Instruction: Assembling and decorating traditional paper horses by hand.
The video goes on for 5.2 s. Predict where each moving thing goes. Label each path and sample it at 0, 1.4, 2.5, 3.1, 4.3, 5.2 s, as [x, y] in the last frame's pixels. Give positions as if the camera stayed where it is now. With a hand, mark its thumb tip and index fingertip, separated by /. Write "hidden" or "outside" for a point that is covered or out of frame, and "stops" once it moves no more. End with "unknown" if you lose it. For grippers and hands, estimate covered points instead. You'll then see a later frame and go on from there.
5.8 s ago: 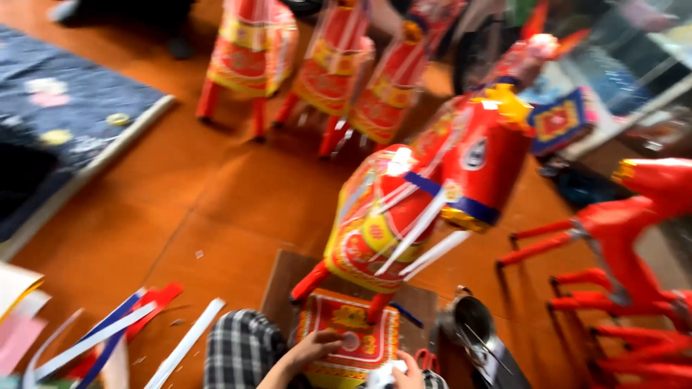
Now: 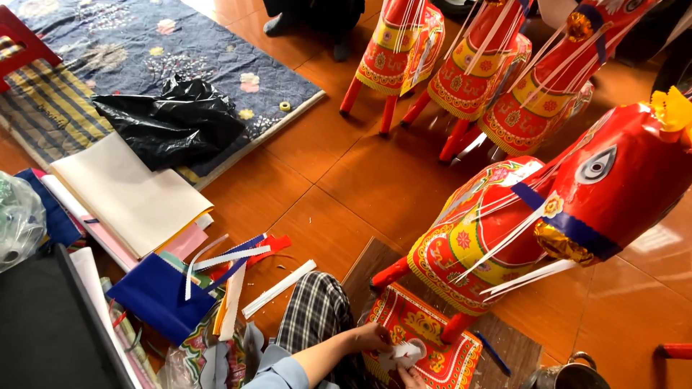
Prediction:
white serrated paper cutout: [404, 354] [407, 349] [565, 288] [433, 319] [441, 349] [394, 314]
left hand: [393, 352]/[392, 349] [400, 357]/[394, 351] [514, 301]/[532, 253] [429, 324]/[432, 310] [438, 349]/[435, 347] [396, 313]/[394, 316]
right hand: [403, 359]/[402, 361] [408, 361]/[409, 366] [564, 318]/[567, 318] [549, 382]/[558, 387] outside outside

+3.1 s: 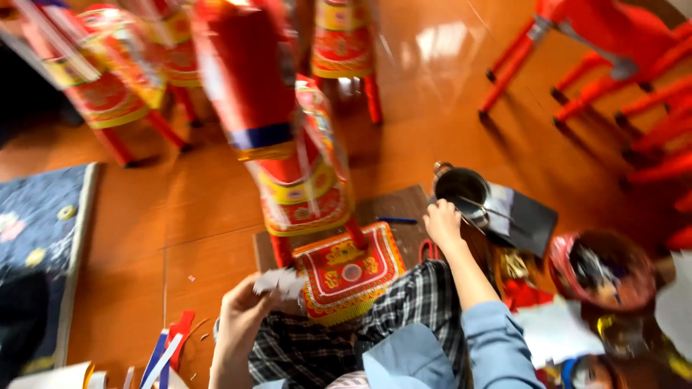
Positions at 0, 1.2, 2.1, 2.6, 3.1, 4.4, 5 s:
white serrated paper cutout: [280, 284] [315, 291] [266, 305] [263, 308] [271, 303] [268, 318] [278, 311]
thin glue stick: [467, 219] [452, 226] [311, 49] [343, 64] [358, 93] [455, 183] hidden
left hand: [277, 293]/[276, 278] [312, 294]/[311, 294] [265, 303]/[269, 305] [261, 308]/[266, 307] [270, 303]/[264, 309] [270, 316]/[264, 326] [280, 308]/[280, 311]
right hand: [423, 217]/[430, 213] [445, 227]/[441, 225] [379, 71]/[357, 58] [409, 88]/[391, 79] [403, 98]/[392, 87] [468, 188]/[472, 187] unknown

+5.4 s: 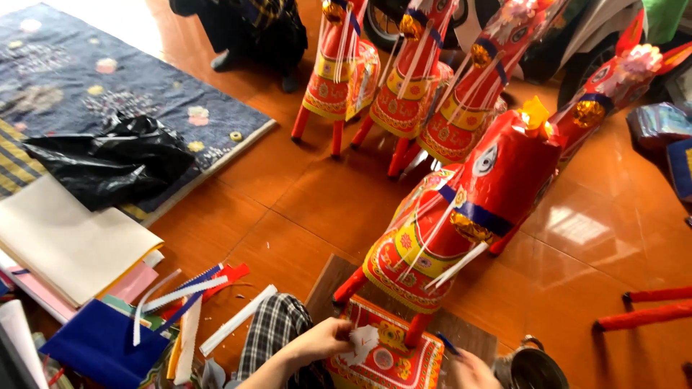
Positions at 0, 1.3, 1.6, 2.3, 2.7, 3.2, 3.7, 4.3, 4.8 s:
white serrated paper cutout: [361, 344] [539, 181] [533, 174] [529, 182] [533, 184] [530, 183] [527, 195] stops
left hand: [350, 348]/[361, 345] [508, 197]/[526, 145] [509, 186]/[525, 155] [499, 184]/[515, 162] [506, 181]/[526, 150] [507, 183]/[498, 136] [502, 191]/[491, 142] [461, 216]/[490, 202] [375, 270]/[376, 253]
right hand: [440, 364]/[441, 345] [539, 195]/[592, 165] [536, 188]/[554, 165] [537, 189]/[550, 169] [572, 187]/[581, 155] [553, 178]/[608, 148] [540, 207]/[586, 179] [518, 246]/[523, 224] [428, 353]/[427, 355]

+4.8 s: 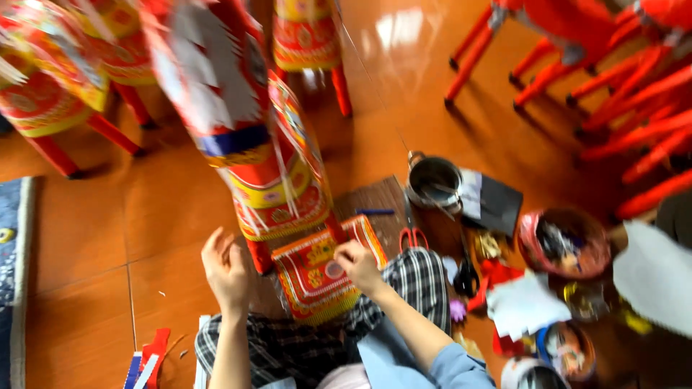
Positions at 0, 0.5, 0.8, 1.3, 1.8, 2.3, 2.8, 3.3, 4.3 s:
decorated red paper horse with yellow crest: [254, 157] [254, 157] [254, 157] [254, 157] [250, 155] [255, 185] [276, 227] [260, 205] [261, 226]
white serrated paper cutout: [211, 67] [211, 67] [211, 67] [211, 67] [211, 67] [227, 110] [261, 188] [273, 177] [268, 189]
blue pen: [374, 212] [374, 212] [374, 212] [392, 222] [396, 223] [383, 156] [342, 45] [343, 15] [327, 22]
left hand: [231, 246]/[218, 232] [243, 309]/[234, 298] [241, 307]/[232, 300] [205, 238]/[198, 218] [221, 134]/[172, 97] [236, 183]/[190, 134] [270, 267]/[198, 195] [275, 271]/[209, 193] [268, 285]/[203, 204]
right hand: [337, 253]/[336, 256] [385, 234]/[382, 229] [381, 229]/[373, 212] [392, 225]/[387, 219] [391, 228]/[390, 222] [366, 164]/[365, 158] [304, 64]/[321, 61] [321, 14]/[337, 16] [296, 30]/[326, 34]

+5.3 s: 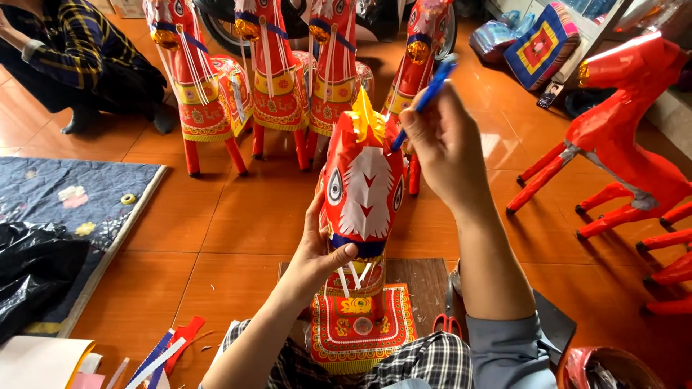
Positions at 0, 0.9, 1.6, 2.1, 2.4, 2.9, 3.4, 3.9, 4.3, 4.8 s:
decorated red paper horse with yellow crest: [357, 227] [353, 222] [351, 212] [348, 213] [348, 208] [339, 223] [310, 206] stops
white serrated paper cutout: [367, 194] [369, 200] [368, 179] [365, 157] [363, 152] [340, 176] [271, 193] [312, 177] [347, 163] [347, 163]
blue pen: [424, 103] [322, 83] [340, 86] [376, 68] [432, 223] [388, 305] [382, 284] hidden hidden hidden
left hand: [355, 244]/[322, 187] [356, 236]/[329, 184] [354, 228]/[328, 177] [349, 207]/[326, 164] [341, 226]/[319, 171] [312, 310]/[305, 290] [309, 299]/[301, 290] [305, 302]/[292, 276] [275, 310]/[273, 306] [271, 319]/[269, 319]
right hand: [405, 114]/[411, 116] [320, 108]/[327, 95] [329, 103]/[334, 90] [411, 75]/[417, 78] [424, 230]/[416, 226] [374, 318]/[382, 286] [372, 289]/[379, 274] [429, 296]/[425, 290] [436, 289]/[439, 273] [435, 290]/[431, 268]

